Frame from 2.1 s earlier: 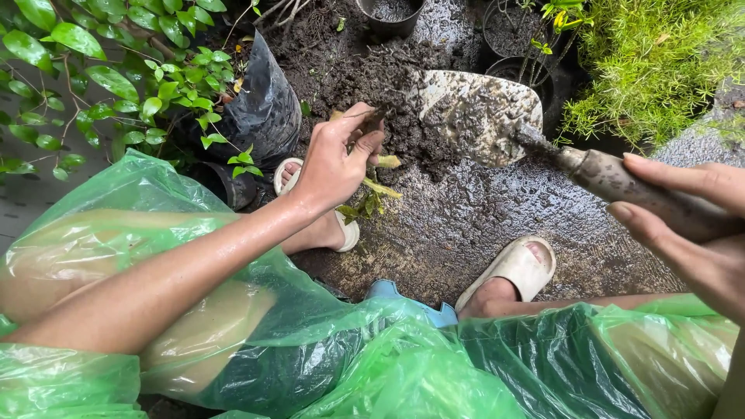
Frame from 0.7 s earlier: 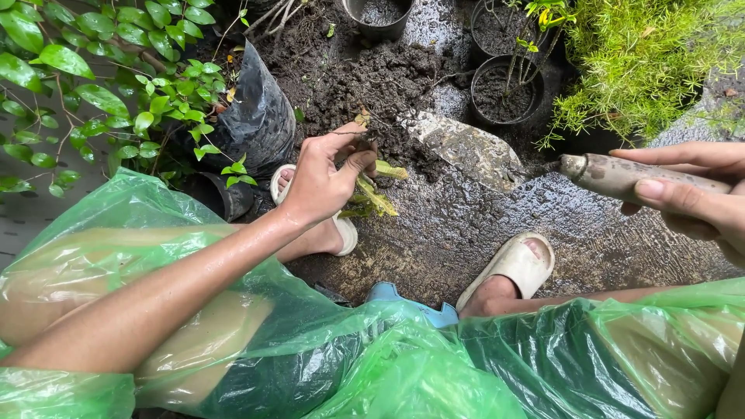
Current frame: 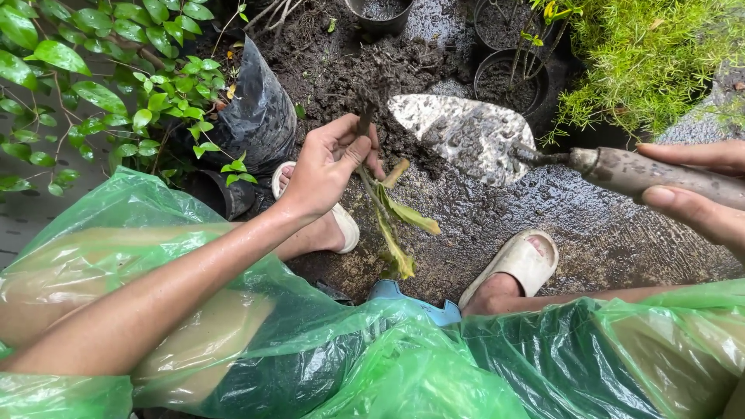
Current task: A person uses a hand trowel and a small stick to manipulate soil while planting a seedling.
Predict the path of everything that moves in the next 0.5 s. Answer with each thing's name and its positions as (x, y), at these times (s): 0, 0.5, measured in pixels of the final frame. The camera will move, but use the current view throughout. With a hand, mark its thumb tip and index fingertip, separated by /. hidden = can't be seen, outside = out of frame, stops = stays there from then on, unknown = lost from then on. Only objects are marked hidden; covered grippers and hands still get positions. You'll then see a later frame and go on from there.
right hand: (654, 202)/(646, 153) (628, 191)/(620, 145)

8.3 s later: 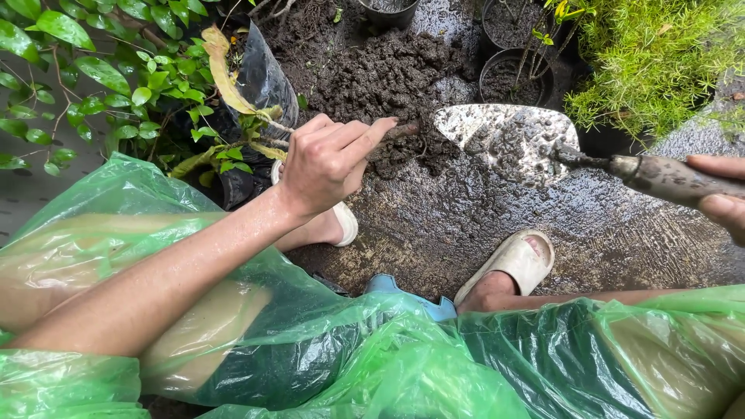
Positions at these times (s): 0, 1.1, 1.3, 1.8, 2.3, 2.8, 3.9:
muddy hand trowel with wooden handle: (582, 159) (558, 164) (569, 149) (577, 165) (584, 179) (569, 185) (548, 153)
seedling with woody stems and yellow-green leaves: (283, 133) (284, 135) (281, 133) (266, 136) stops
left hand: (367, 134)/(390, 120) (369, 139)/(385, 122) (365, 140)/(387, 126) (367, 145)/(391, 134) (382, 154)/(398, 142) (381, 157)/(399, 148) (376, 154)/(390, 143)
right hand: (703, 195)/(694, 155) (654, 198)/(638, 154) (662, 196)/(661, 150) unknown

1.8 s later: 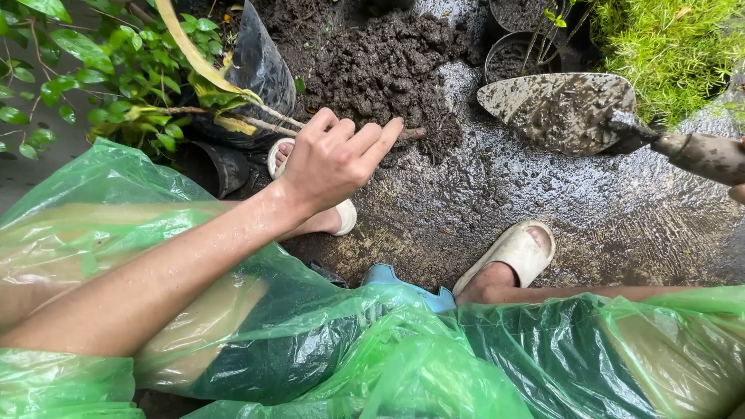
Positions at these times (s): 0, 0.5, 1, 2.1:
muddy hand trowel with wooden handle: (587, 156) (592, 170) (577, 176) (560, 142)
left hand: (372, 129)/(398, 118) (387, 139)/(405, 127) (386, 142)/(405, 134) (381, 139)/(396, 128)

